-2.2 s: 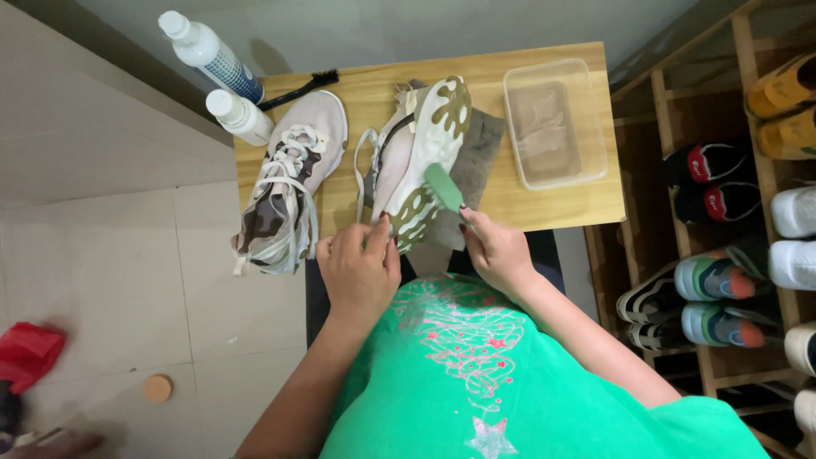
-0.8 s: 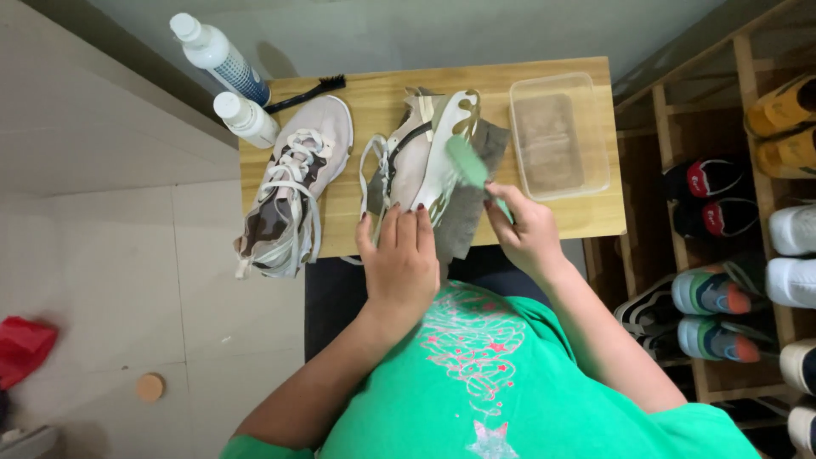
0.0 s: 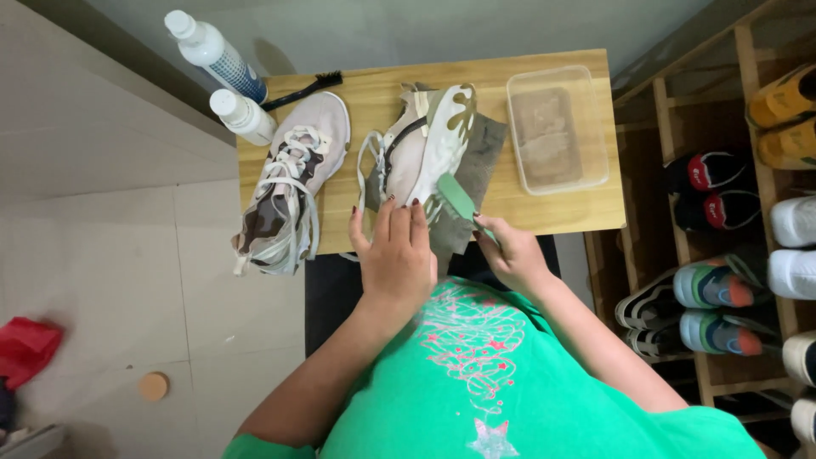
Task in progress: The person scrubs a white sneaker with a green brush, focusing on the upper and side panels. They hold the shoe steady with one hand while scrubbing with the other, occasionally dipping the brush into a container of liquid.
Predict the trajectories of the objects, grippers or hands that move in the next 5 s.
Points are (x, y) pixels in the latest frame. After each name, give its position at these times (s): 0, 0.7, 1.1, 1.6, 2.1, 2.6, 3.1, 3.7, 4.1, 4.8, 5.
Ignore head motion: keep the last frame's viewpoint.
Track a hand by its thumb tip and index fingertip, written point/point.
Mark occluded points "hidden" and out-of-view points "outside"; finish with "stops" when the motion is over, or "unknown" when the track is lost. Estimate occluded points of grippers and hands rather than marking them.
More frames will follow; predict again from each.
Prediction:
green scrub brush: (463, 204) (490, 143) (483, 142) (484, 130) (481, 123) (483, 128) (490, 146) (482, 139) (490, 142) (480, 150) (491, 136)
left hand: (416, 239)/(417, 207) (416, 240)/(416, 206) (409, 238)/(408, 207) (403, 241)/(400, 203) stops
right hand: (479, 235)/(473, 220) (497, 181)/(496, 165) (485, 172)/(486, 160) (486, 163)/(489, 150) (483, 161)/(486, 151) (490, 164)/(489, 152) (492, 182)/(497, 174) (498, 173)/(499, 169) (497, 171)/(503, 170) (485, 182)/(487, 178) (497, 173)/(498, 166)

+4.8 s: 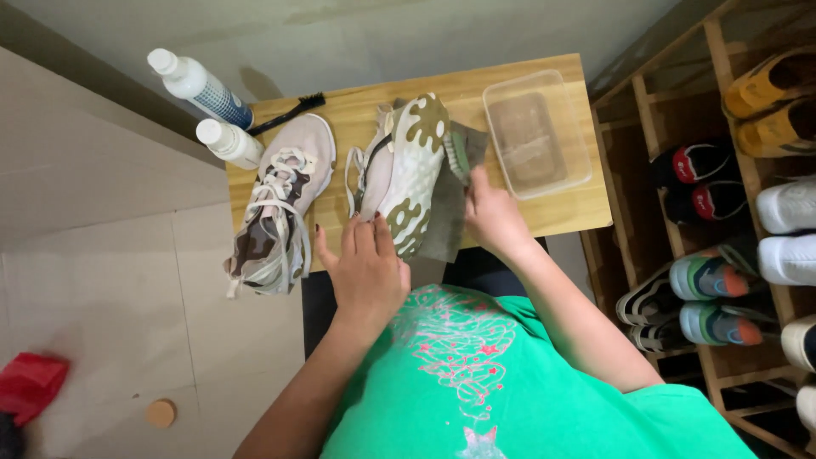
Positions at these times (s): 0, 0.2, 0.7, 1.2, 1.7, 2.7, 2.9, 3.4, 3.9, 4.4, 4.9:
green scrub brush: (460, 161) (470, 147) (448, 134) (412, 155) (423, 142) (450, 154) (464, 150) (458, 143) (463, 142) (462, 168) (455, 161)
right hand: (468, 191)/(470, 187) (478, 182)/(479, 175) (463, 178)/(460, 158) (440, 192)/(432, 173) (449, 181)/(439, 159) (462, 194)/(460, 180) (474, 187)/(472, 171) (468, 181)/(465, 171) (473, 193)/(468, 171) (470, 206)/(469, 196) (469, 206)/(461, 178)

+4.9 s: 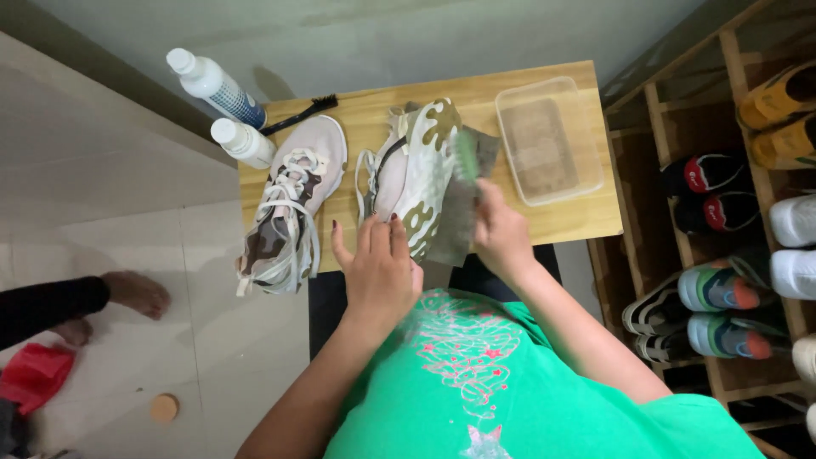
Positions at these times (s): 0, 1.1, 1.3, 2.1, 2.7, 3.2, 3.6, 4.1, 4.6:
green scrub brush: (468, 164) (452, 174) (465, 164) (460, 181) (462, 167) (469, 154) (473, 148) (478, 172) (466, 186)
right hand: (480, 210)/(473, 182) (468, 215)/(461, 192) (476, 204)/(472, 188) (473, 217)/(467, 200) (476, 208)/(470, 187) (478, 190)/(475, 171) (483, 185)/(479, 165) (481, 210)/(482, 191) (474, 221)/(472, 206)

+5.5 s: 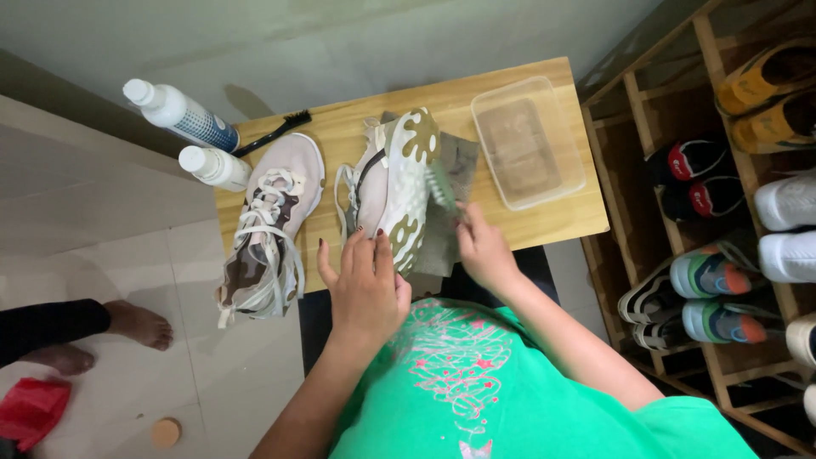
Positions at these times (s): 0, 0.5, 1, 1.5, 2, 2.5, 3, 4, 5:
green scrub brush: (445, 194) (443, 206) (436, 202) (430, 205) (437, 202) (434, 202) (431, 199) (433, 216) (433, 225)
white sneaker with olive-patterned sole: (394, 187) (395, 185) (391, 187) (385, 191) (377, 192) stops
left hand: (391, 278)/(382, 237) (391, 277)/(383, 238) (393, 276)/(386, 238) (385, 265)/(393, 242) (396, 261)/(403, 243) stops
right hand: (459, 226)/(452, 210) (459, 240)/(450, 222) (456, 238)/(449, 214) (446, 238)/(440, 216) (451, 227)/(443, 212) (447, 229)/(439, 215) (441, 225)/(435, 218) (451, 243)/(442, 229) (455, 257)/(445, 242)

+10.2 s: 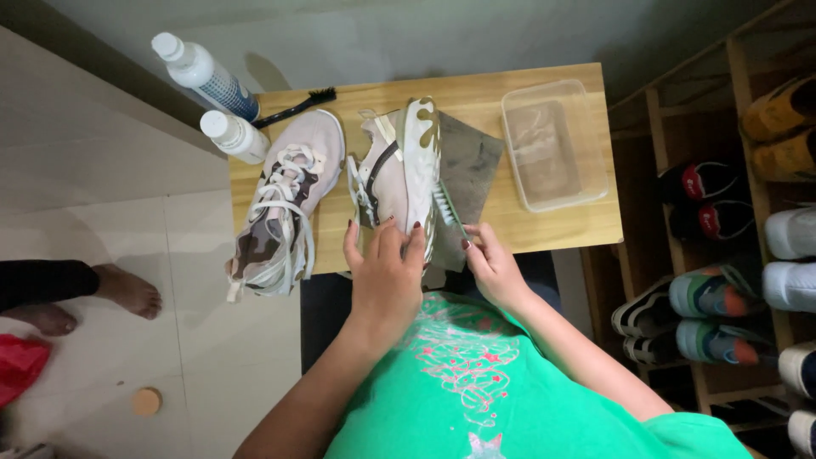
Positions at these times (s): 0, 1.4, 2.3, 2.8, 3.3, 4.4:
white sneaker with olive-patterned sole: (400, 179) (386, 191) (389, 189) (388, 188) (393, 184) (397, 180)
right hand: (468, 245)/(459, 231) (477, 234)/(472, 221) (477, 231)/(471, 218) (473, 232)/(468, 220) (469, 239)/(463, 222) (471, 229)/(465, 215)

